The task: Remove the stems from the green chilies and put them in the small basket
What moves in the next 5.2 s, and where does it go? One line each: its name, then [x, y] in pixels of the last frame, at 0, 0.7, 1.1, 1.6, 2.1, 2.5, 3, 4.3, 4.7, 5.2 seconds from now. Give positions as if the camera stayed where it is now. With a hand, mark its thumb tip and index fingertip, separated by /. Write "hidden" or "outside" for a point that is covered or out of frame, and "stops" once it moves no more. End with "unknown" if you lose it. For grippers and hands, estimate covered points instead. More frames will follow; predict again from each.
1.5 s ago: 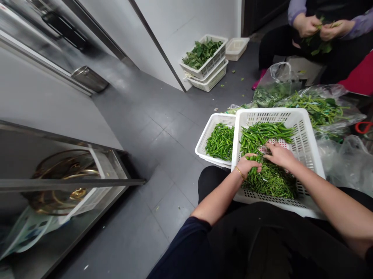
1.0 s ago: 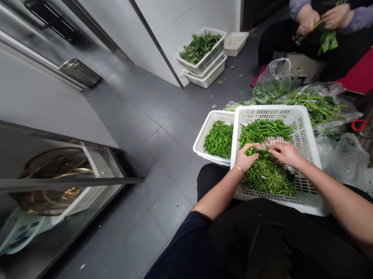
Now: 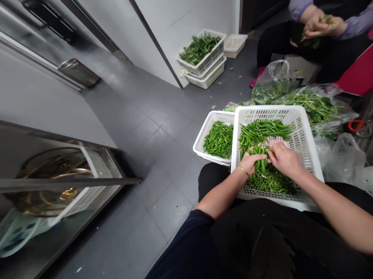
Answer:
bunch of green chilies: [259, 157] [260, 158] [261, 155] [255, 155] [254, 153] [257, 155] [255, 157] [249, 156] [211, 132] hidden
left hand: [268, 156]/[263, 149] [265, 157]/[266, 155] [273, 165]/[262, 153] [258, 151]/[262, 152] [253, 150]/[260, 146] [258, 156]/[264, 148] [253, 154]/[258, 146] [249, 152]/[254, 145] [216, 130]/[215, 129] [216, 124]/[211, 123]
right hand: [267, 151]/[270, 153] [274, 151]/[275, 150] [266, 157]/[266, 154] [276, 155]/[275, 147] [265, 158]/[267, 159] [268, 163]/[275, 171] [270, 165]/[274, 174] [262, 171]/[260, 173] [274, 179]/[281, 185] [254, 145]/[259, 149]

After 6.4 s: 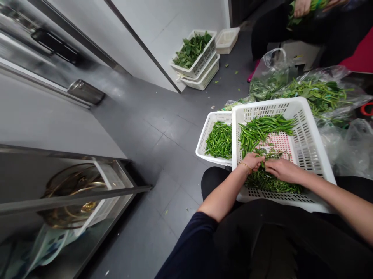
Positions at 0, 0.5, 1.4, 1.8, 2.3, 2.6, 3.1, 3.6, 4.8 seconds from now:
bunch of green chilies: [261, 163] [252, 153] [254, 154] [258, 155] [263, 168] [253, 156] [259, 160] [255, 158] [263, 159]
left hand: [267, 155]/[262, 161] [261, 150]/[256, 153] [257, 146]/[253, 151] [263, 147]/[260, 152] [272, 159]/[266, 164] [258, 145]/[254, 151] [263, 152]/[257, 155] [263, 149]/[261, 153] [274, 169]/[267, 165]
right hand: [268, 169]/[271, 172] [264, 155]/[267, 157] [264, 145]/[259, 143] [267, 160]/[267, 158] [269, 185]/[278, 189] [272, 142]/[276, 142] [267, 161]/[271, 166] [270, 152]/[276, 158] [270, 162]/[270, 165]

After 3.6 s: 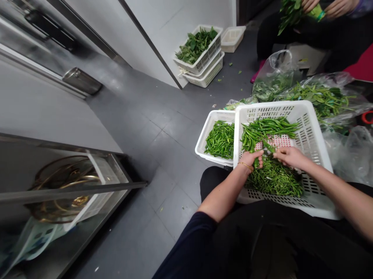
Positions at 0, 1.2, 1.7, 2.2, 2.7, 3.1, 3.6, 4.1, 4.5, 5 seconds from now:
bunch of green chilies: [258, 160] [265, 162] [247, 153] [253, 153] [242, 150] [240, 150] [255, 155] [254, 151] [237, 148] [247, 152]
left hand: [266, 151]/[263, 155] [276, 172]/[269, 167] [249, 146]/[251, 148] [267, 153]/[260, 152] [245, 141]/[247, 146] [246, 141]/[245, 142] [267, 151]/[261, 150] [266, 151]/[257, 149] [240, 141]/[238, 141] [259, 148]/[254, 148]
right hand: [273, 155]/[278, 161] [272, 165]/[272, 168] [272, 158]/[278, 162] [267, 154]/[273, 159] [273, 169]/[276, 174] [255, 160]/[252, 159] [268, 153]/[265, 152] [265, 160]/[269, 168] [256, 157]/[267, 163] [269, 159]/[274, 166]

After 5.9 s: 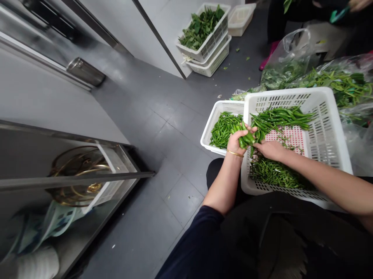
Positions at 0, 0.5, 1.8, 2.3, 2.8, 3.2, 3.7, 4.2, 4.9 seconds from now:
bunch of green chilies: [245, 136] [260, 143] [271, 159] [259, 146] [276, 152] [259, 143] hidden hidden hidden
bunch of green chilies: hidden hidden hidden hidden hidden hidden [255, 131] [278, 146] [278, 147]
left hand: [248, 131]/[248, 128] [270, 139]/[264, 137] [283, 155]/[281, 152] [267, 141]/[266, 140] [283, 164]/[280, 153] [268, 149]/[262, 140] [225, 119]/[216, 115] [281, 140]/[283, 142] [281, 139]/[280, 140]
right hand: [260, 149]/[255, 146] [275, 150]/[279, 150] [282, 169]/[286, 173] [260, 144]/[269, 145] [284, 159]/[282, 161] [289, 161]/[290, 169] [255, 128]/[258, 133] [285, 155]/[288, 159] [282, 154]/[285, 160]

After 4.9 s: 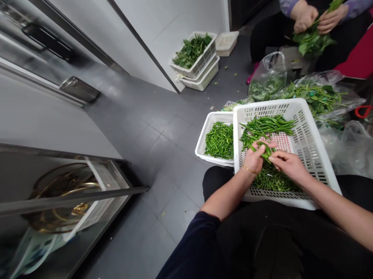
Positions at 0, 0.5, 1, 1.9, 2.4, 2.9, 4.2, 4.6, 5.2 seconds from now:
bunch of green chilies: [265, 152] [264, 157] [272, 159] [248, 145] [260, 155] [259, 148] [260, 158] stops
left hand: [267, 144]/[267, 145] [275, 154]/[274, 150] [277, 171]/[276, 150] [255, 141]/[254, 140] [265, 149]/[262, 155] [273, 153]/[265, 150] [272, 156]/[269, 155] [270, 160]/[272, 143] [268, 162]/[277, 144]
right hand: [269, 159]/[273, 164] [285, 167]/[287, 171] [275, 164]/[276, 166] [259, 140]/[260, 138] [273, 162]/[273, 167] [267, 143]/[270, 147] [274, 163]/[274, 163] [275, 151]/[273, 151] [280, 153]/[274, 147]

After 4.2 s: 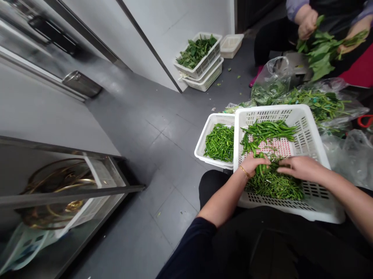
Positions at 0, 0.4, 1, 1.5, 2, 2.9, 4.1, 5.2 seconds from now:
bunch of green chilies: [261, 164] [261, 163] [261, 162] [264, 163] [264, 161] [258, 162] [255, 184] [251, 172]
left hand: [273, 162]/[269, 160] [270, 166]/[273, 148] [269, 168]/[278, 150] [273, 170]/[275, 155] [276, 170]/[272, 169] [263, 151]/[263, 155] [267, 183]/[264, 180] [266, 177]/[256, 172]
right hand: [274, 169]/[274, 168] [276, 157]/[274, 156] [280, 159]/[274, 152] [283, 159]/[286, 162] [255, 150]/[260, 155] [258, 143]/[258, 143] [264, 165]/[266, 160] [258, 160]/[264, 168]

